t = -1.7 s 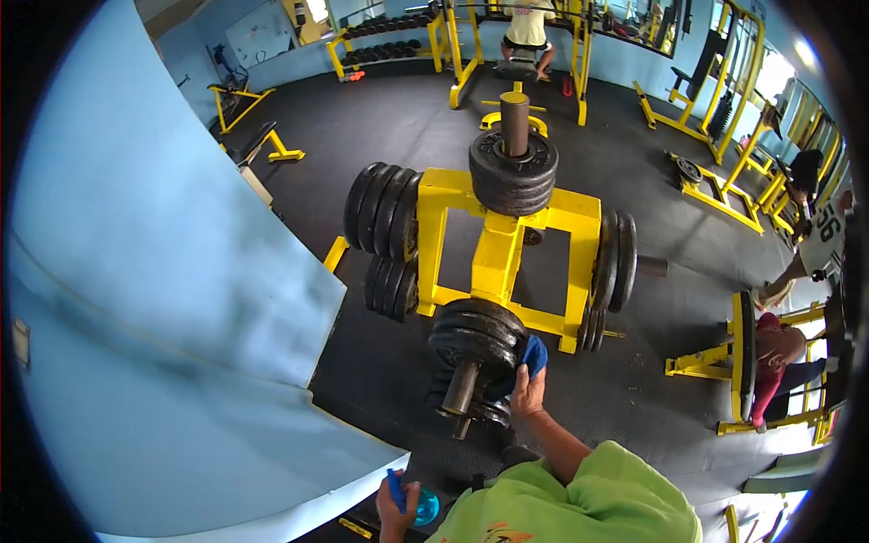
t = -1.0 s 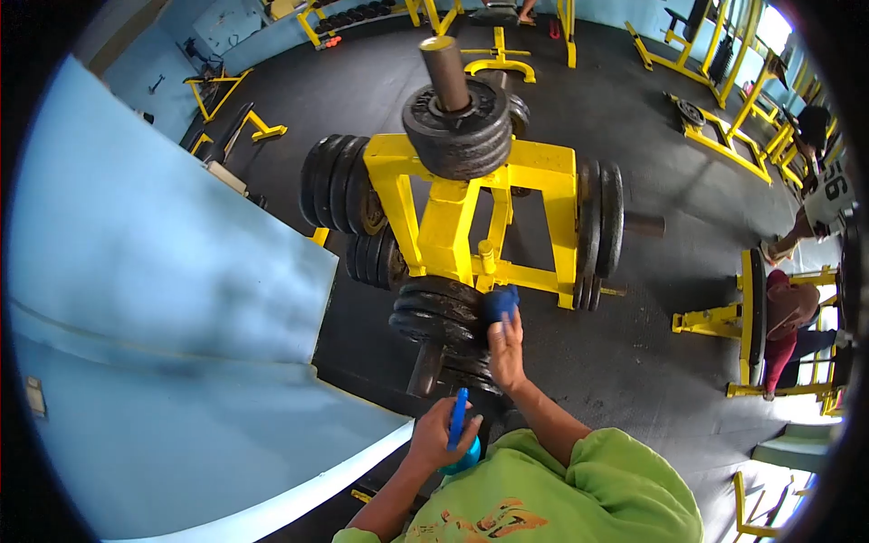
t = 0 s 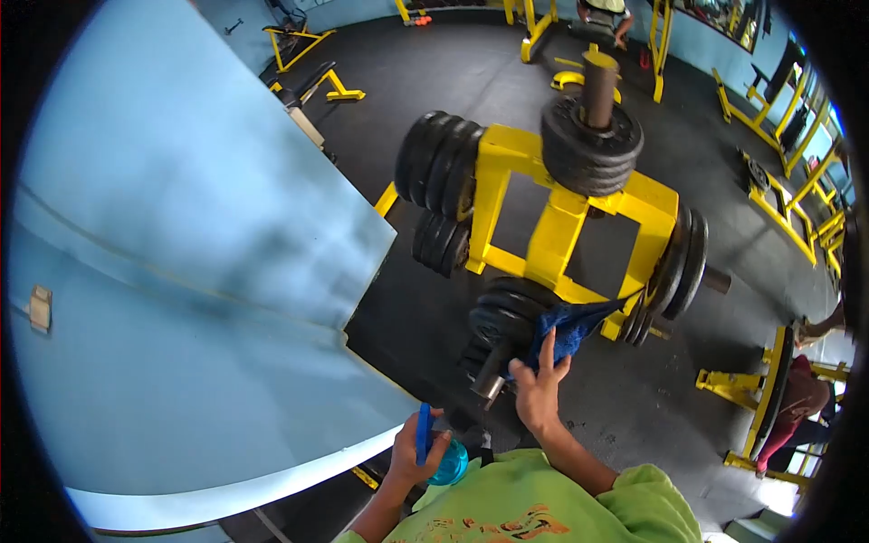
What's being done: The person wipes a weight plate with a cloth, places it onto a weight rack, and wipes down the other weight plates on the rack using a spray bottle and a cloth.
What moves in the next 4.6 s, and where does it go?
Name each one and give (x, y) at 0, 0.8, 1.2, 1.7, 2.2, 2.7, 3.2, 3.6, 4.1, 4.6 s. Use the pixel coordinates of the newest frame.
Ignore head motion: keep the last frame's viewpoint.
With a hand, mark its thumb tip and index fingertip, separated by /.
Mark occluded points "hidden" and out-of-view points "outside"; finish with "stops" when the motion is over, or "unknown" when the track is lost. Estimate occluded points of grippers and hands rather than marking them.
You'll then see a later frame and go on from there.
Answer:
blue cleaning cloth: (570, 327) (513, 293) (442, 404) (557, 396) (465, 347) (588, 372) (575, 331) (559, 331) (584, 413) (694, 275)
teal spray bottle with blue trigger: (440, 453) (381, 448) (367, 453) (385, 438) (383, 438) (391, 433) (418, 440) (445, 451) (499, 461) (614, 408)
left hand: (445, 435)/(436, 415) (391, 434)/(385, 416) (373, 442)/(369, 425) (389, 426)/(388, 408) (386, 427)/(387, 410) (395, 423)/(395, 404) (427, 431)/(429, 411) (456, 444)/(456, 423) (510, 458)/(514, 432) (627, 403)/(628, 376)
right hand: (535, 362)/(554, 335) (451, 310)/(475, 290) (433, 384)/(443, 381) (538, 414)/(553, 393) (480, 354)/(484, 341) (546, 372)/(561, 366) (565, 351)/(570, 333) (552, 331)/(542, 320) (599, 403)/(590, 401) (678, 303)/(693, 275)

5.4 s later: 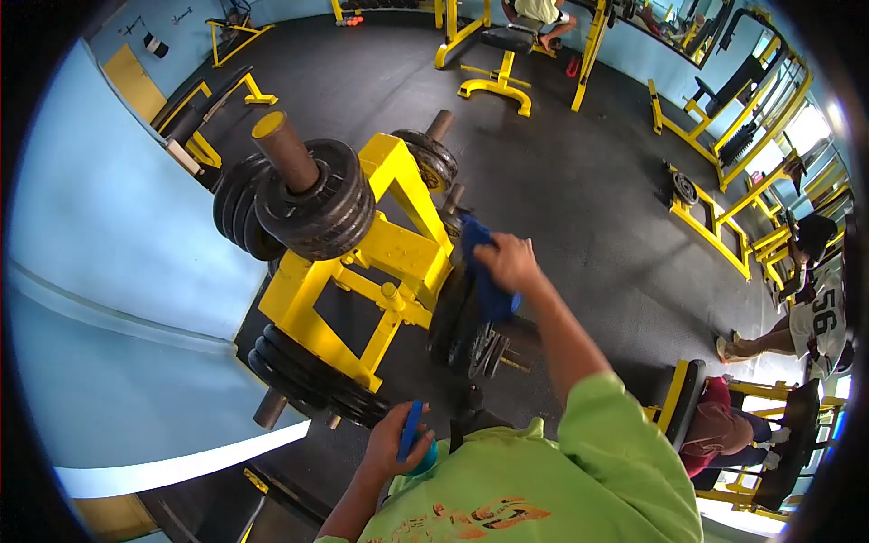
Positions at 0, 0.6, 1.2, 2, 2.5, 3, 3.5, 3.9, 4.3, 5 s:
blue cleaning cloth: (485, 267) (513, 289) (496, 355) (465, 390) (461, 291) (616, 321) (490, 340) (528, 249) (507, 269) (512, 281)
teal spray bottle with blue trigger: (417, 447) (470, 382) (468, 385) (383, 435) (429, 456) (516, 416) (476, 450) (499, 431) (512, 416) (503, 426)
left hand: (431, 436)/(423, 408) (474, 387)/(456, 341) (468, 385)/(457, 365) (393, 434)/(387, 379) (438, 448)/(427, 417) (519, 402)/(503, 382) (473, 438)/(451, 421) (502, 424)/(487, 402) (519, 406)/(504, 386) (506, 418)/(488, 399)
right hand: (476, 261)/(484, 243) (500, 261)/(486, 265) (504, 334)/(479, 334) (484, 355)/(450, 359) (467, 271)/(472, 254) (618, 312)/(613, 311) (459, 374)/(460, 346) (511, 260)/(530, 244) (513, 286)/(505, 258) (500, 314)/(512, 284)

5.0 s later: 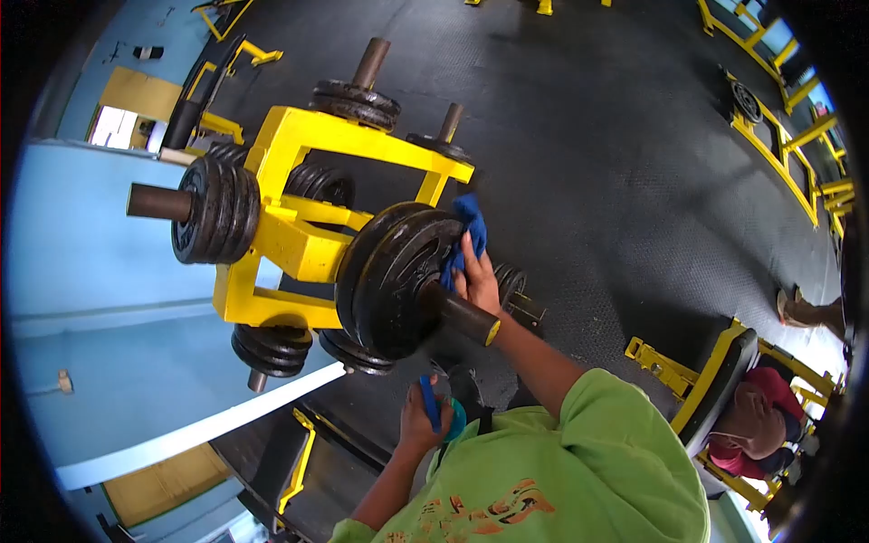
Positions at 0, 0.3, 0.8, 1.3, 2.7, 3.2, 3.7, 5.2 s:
blue cleaning cloth: (467, 238) (467, 298) (435, 337) (348, 369) (430, 338) (279, 262) (302, 352) (472, 389)
teal spray bottle with blue trigger: (444, 414) (426, 424) (414, 430) (359, 428) (361, 414) (316, 390) (311, 367) (361, 384)
left hand: (449, 405)/(433, 381) (428, 415)/(412, 393) (415, 420)/(401, 400) (361, 415)/(353, 397) (362, 403)/(343, 383) (317, 382)/(303, 359) (316, 365)/(309, 336) (369, 383)/(372, 356)
right hand: (453, 279)/(465, 242) (451, 327)/(456, 293) (437, 338)/(445, 312) (374, 374)/(380, 342) (440, 358)/(428, 322) (294, 291)/(265, 243) (321, 362)/(292, 325) (478, 411)/(489, 378)

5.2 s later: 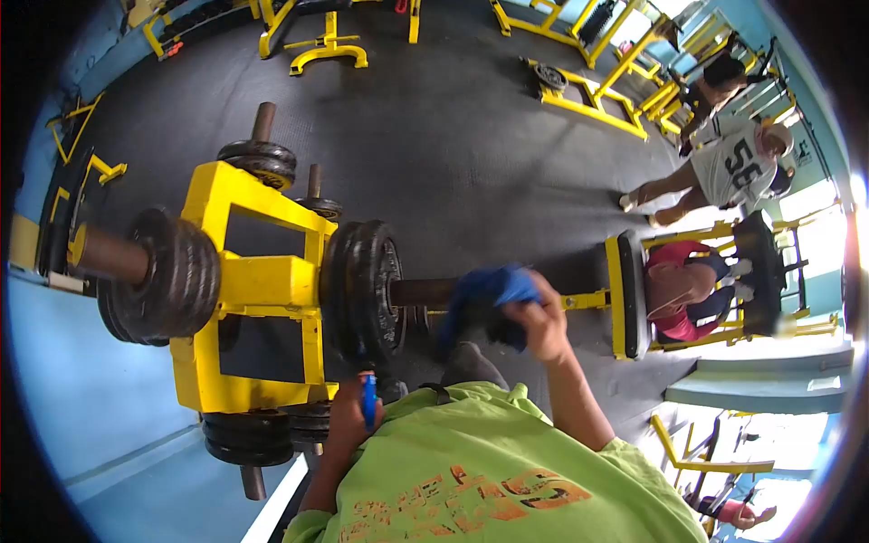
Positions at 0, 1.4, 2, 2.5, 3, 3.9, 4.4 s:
blue cleaning cloth: (489, 301) (425, 277) (415, 268) (439, 328) (430, 323) (428, 334) (433, 299)
teal spray bottle with blue trigger: (371, 409) (436, 353) (436, 338) (439, 343) (421, 365) (432, 351) (431, 351)
left hand: (377, 402)/(366, 377) (437, 351)/(424, 341) (438, 336)/(427, 327) (442, 343)/(430, 337) (415, 359)/(400, 354) (429, 350)/(417, 339) (429, 351)/(419, 341)
right hand: (505, 310)/(495, 287) (410, 292)/(411, 277) (410, 283)/(407, 282) (432, 311)/(420, 315) (441, 310)/(428, 307) (426, 342)/(429, 336) (436, 303)/(433, 302)

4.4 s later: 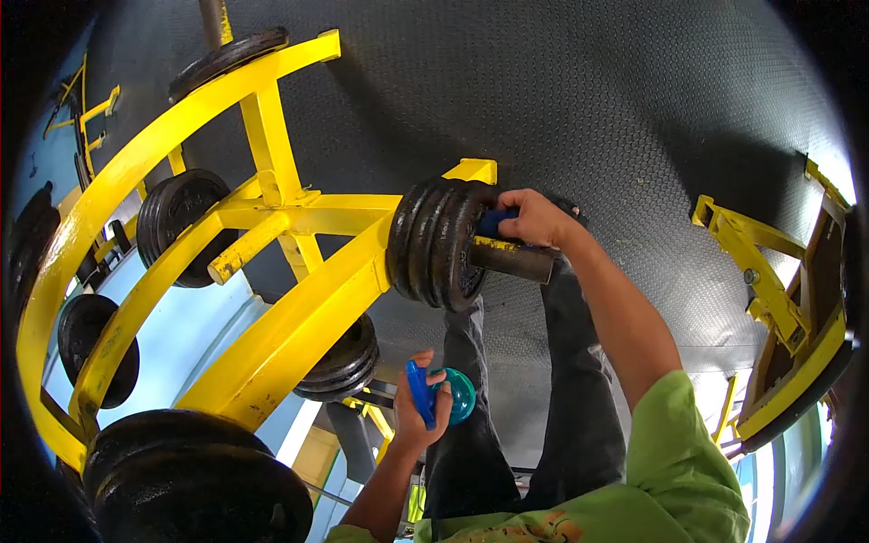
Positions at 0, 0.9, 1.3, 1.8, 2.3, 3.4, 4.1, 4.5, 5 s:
blue cleaning cloth: (498, 221) (514, 246) (522, 229) (623, 406) hidden hidden hidden hidden hidden
teal spray bottle with blue trigger: (444, 395) (459, 406) (467, 410) outside hidden hidden hidden hidden hidden
left hand: (443, 388)/(427, 362) (462, 399)/(445, 369) (474, 400)/(457, 369) outside/(544, 533) unknown
right hand: (503, 236)/(498, 227) (497, 269)/(513, 229) (487, 278)/(495, 240) (625, 412)/(627, 384) unknown

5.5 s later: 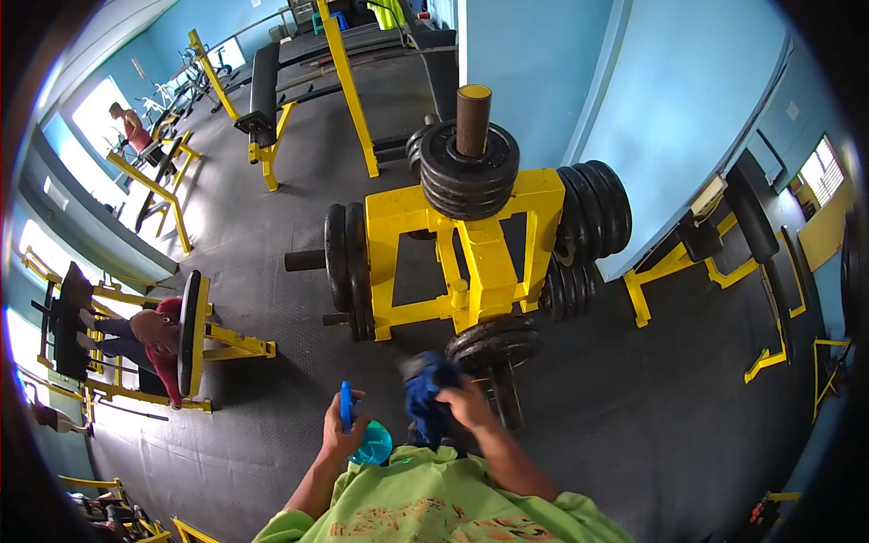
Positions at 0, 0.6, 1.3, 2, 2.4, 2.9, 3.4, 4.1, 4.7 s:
blue cleaning cloth: (429, 391) (529, 342) (502, 388) (530, 380) (505, 401) (518, 407) (614, 374) (631, 356) (536, 403)
teal spray bottle with blue trigger: (364, 433) (393, 424) (420, 430) (384, 423) (414, 425) (410, 426) (459, 428) (574, 448) (528, 478)
left hand: (366, 419)/(360, 398) (400, 417)/(397, 391) (426, 423)/(427, 398) (391, 412)/(390, 389) (420, 417)/(423, 392) (417, 420)/(420, 396) (464, 423)/(462, 396) (583, 434)/(566, 411) (539, 463)/(519, 450)
right hand: (444, 394)/(431, 378) (517, 335)/(521, 321) (526, 373)/(503, 355) (497, 392)/(523, 366) (492, 415)/(518, 407) (516, 399)/(502, 404) (608, 375)/(602, 364) (633, 370)/(626, 350) (530, 401)/(532, 376)

